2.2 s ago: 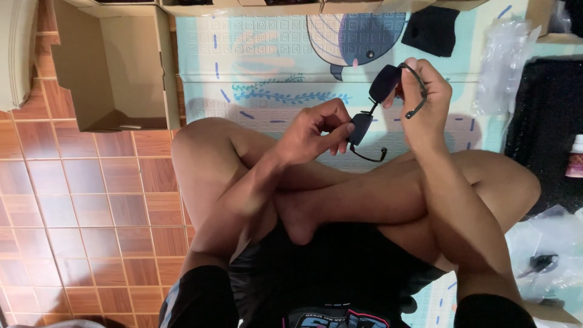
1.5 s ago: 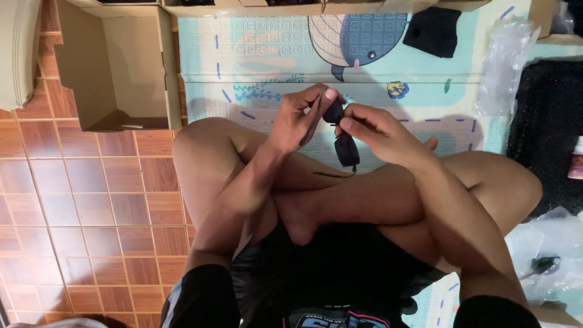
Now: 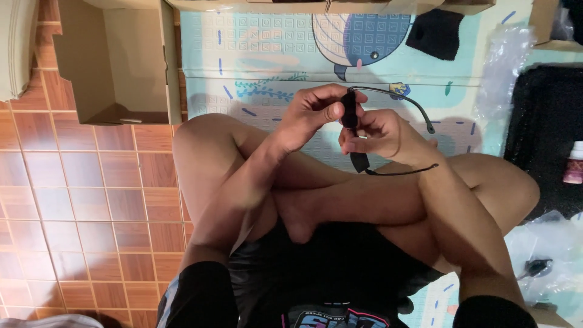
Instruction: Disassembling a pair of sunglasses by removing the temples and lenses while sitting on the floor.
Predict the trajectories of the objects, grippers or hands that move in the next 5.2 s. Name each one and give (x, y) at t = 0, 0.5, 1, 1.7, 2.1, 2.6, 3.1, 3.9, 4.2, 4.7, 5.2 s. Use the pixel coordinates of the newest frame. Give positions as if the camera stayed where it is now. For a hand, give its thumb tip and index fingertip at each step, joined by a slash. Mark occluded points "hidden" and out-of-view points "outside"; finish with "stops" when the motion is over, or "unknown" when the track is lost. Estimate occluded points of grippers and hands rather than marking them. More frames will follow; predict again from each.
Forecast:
black sunglasses: (353, 130) (350, 118) (389, 84) (382, 89) (388, 90) (383, 90) (381, 92) (390, 90) (373, 90) (344, 98) (350, 98)
left hand: (344, 106)/(359, 98) (332, 94)/(335, 96) (342, 103)/(358, 121) (333, 78)/(322, 109) (341, 85)/(329, 116) (344, 100)/(329, 127) (337, 89)/(325, 118) (352, 100)/(345, 123) (325, 70)/(330, 83) (337, 103)/(340, 99) (346, 111)/(349, 108)
right hand: (343, 152)/(346, 146) (359, 114)/(348, 117) (406, 73)/(395, 77) (376, 86)/(371, 94) (390, 83)/(375, 93) (385, 87)/(370, 89) (376, 97)/(369, 92) (388, 93)/(383, 91) (373, 97)/(374, 93) (339, 120)/(347, 113) (352, 102)/(352, 99)

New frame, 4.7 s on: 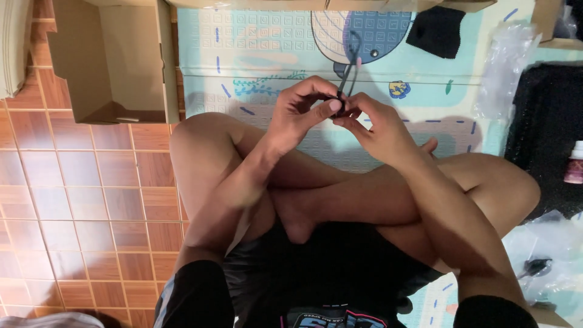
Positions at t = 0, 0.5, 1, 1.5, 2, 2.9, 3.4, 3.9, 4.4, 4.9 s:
black sunglasses: (343, 98) (350, 98) (329, 98) (344, 107) (355, 93) (324, 111) (322, 106) (344, 95) (347, 104) (322, 112)
left hand: (337, 104)/(339, 99) (345, 112)/(349, 108) (322, 80)/(344, 97) (342, 108)/(343, 130) (356, 105)/(355, 79) (327, 87)/(335, 102) (332, 91)/(331, 105) (323, 61)/(329, 66) (348, 110)/(347, 111) (329, 84)/(327, 104)
right hand: (338, 120)/(347, 113) (352, 102)/(352, 99) (346, 109)/(340, 115) (369, 94)/(355, 83) (412, 72)/(396, 75) (406, 77)/(396, 100) (414, 91)/(426, 53) (352, 110)/(354, 104) (353, 106)/(354, 103) (361, 98)/(362, 98)

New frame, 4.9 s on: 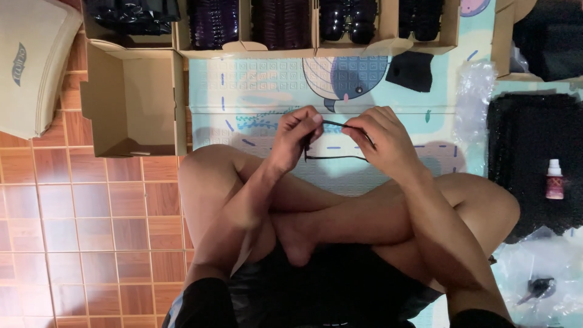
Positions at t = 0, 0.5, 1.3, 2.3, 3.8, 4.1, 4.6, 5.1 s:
black sunglasses: (313, 139) (354, 142) (352, 117) (353, 133) (339, 100) (337, 102) stops
left hand: (318, 116)/(318, 132) (339, 144)/(344, 154) (346, 135)/(354, 134) (353, 167)/(355, 162) (306, 112)/(313, 99) (309, 112)/(303, 86) (316, 116)/(322, 109) (310, 116)/(318, 113)
right hand: (346, 126)/(347, 126) (380, 107)/(387, 106) (361, 107)/(356, 120) (366, 98)/(363, 82) (389, 96)/(375, 84) (386, 97)/(372, 83) (385, 98)/(377, 82) (381, 102)/(375, 82)

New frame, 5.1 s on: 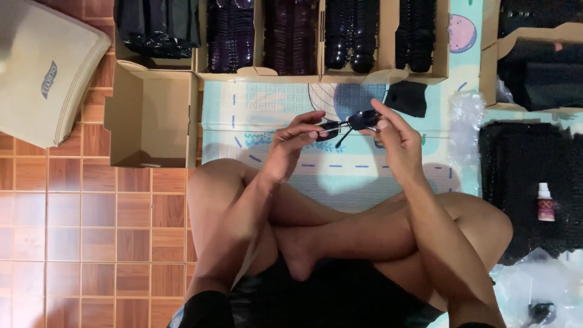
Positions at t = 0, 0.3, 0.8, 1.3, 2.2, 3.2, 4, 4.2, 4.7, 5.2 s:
black sunglasses: (343, 125) (345, 133) (355, 138) (328, 123) (336, 134) (337, 134) (329, 128) (327, 131) (356, 118) (354, 151)
left hand: (317, 133)/(324, 131) (317, 136)/(327, 132) (336, 160)/(343, 146) (326, 139)/(332, 132) (333, 140)/(340, 129) (338, 142)/(341, 134) (336, 148)/(338, 138) (344, 169)/(339, 130) (367, 184)/(366, 111) (373, 211)/(366, 134)
right hand: (381, 124)/(375, 106) (382, 121)/(372, 113) (382, 118)/(368, 115) (360, 130)/(358, 125) (360, 136)/(353, 145) (347, 146)/(343, 150) (370, 136)/(363, 138) (369, 152)/(363, 152) (439, 165)/(428, 154) (414, 192)/(399, 188)

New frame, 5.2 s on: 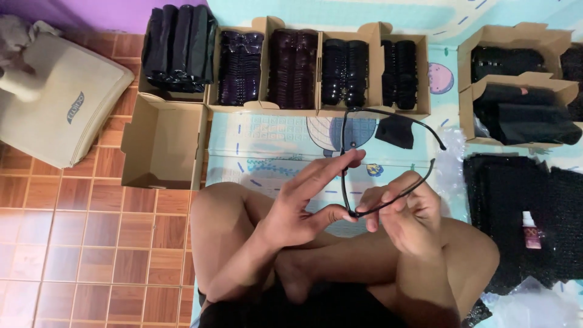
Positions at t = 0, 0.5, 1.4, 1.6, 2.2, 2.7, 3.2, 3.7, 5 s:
black sunglasses: (345, 166) (365, 167) (331, 147) (344, 149) (350, 148) (336, 139) (331, 138) (367, 173) (360, 171)
left hand: (362, 217)/(354, 149) (371, 230)/(370, 163) (353, 189)/(346, 150) (371, 212)/(355, 145) (369, 202)/(359, 146) (361, 191)/(344, 134) (358, 188)/(336, 130) (365, 224)/(366, 156) (367, 201)/(363, 156)
right hand: (398, 203)/(386, 201) (384, 188)/(372, 192) (401, 179)/(393, 179) (399, 180)/(392, 179) (389, 181)/(383, 178) (390, 181)/(387, 178) (383, 184)/(386, 177) (382, 201)/(372, 193) (390, 193)/(386, 184)

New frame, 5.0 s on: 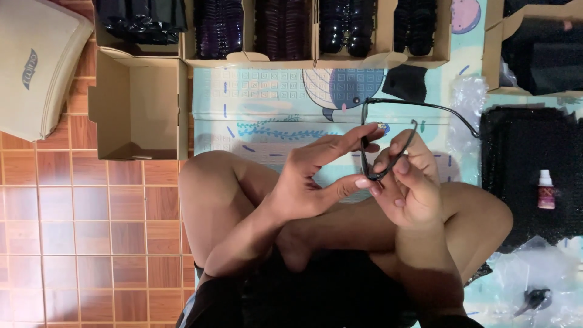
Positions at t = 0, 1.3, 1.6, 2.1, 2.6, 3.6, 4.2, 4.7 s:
black sunglasses: (364, 139) (368, 143) (342, 120) (333, 111) (330, 110) (334, 113) (332, 107) (337, 104)
left hand: (372, 179)/(370, 123) (380, 196)/(375, 143) (369, 178)/(356, 122) (358, 165)/(346, 110) (357, 167)/(342, 115) (348, 153)/(337, 103) (360, 161)/(346, 112) (360, 161)/(347, 115)
right hand: (399, 163)/(395, 152) (396, 163)/(380, 172) (425, 167)/(421, 160) (450, 160)/(451, 129) (468, 145)/(445, 128) (490, 147)/(454, 118) (468, 144)/(436, 124) (400, 156)/(383, 157)

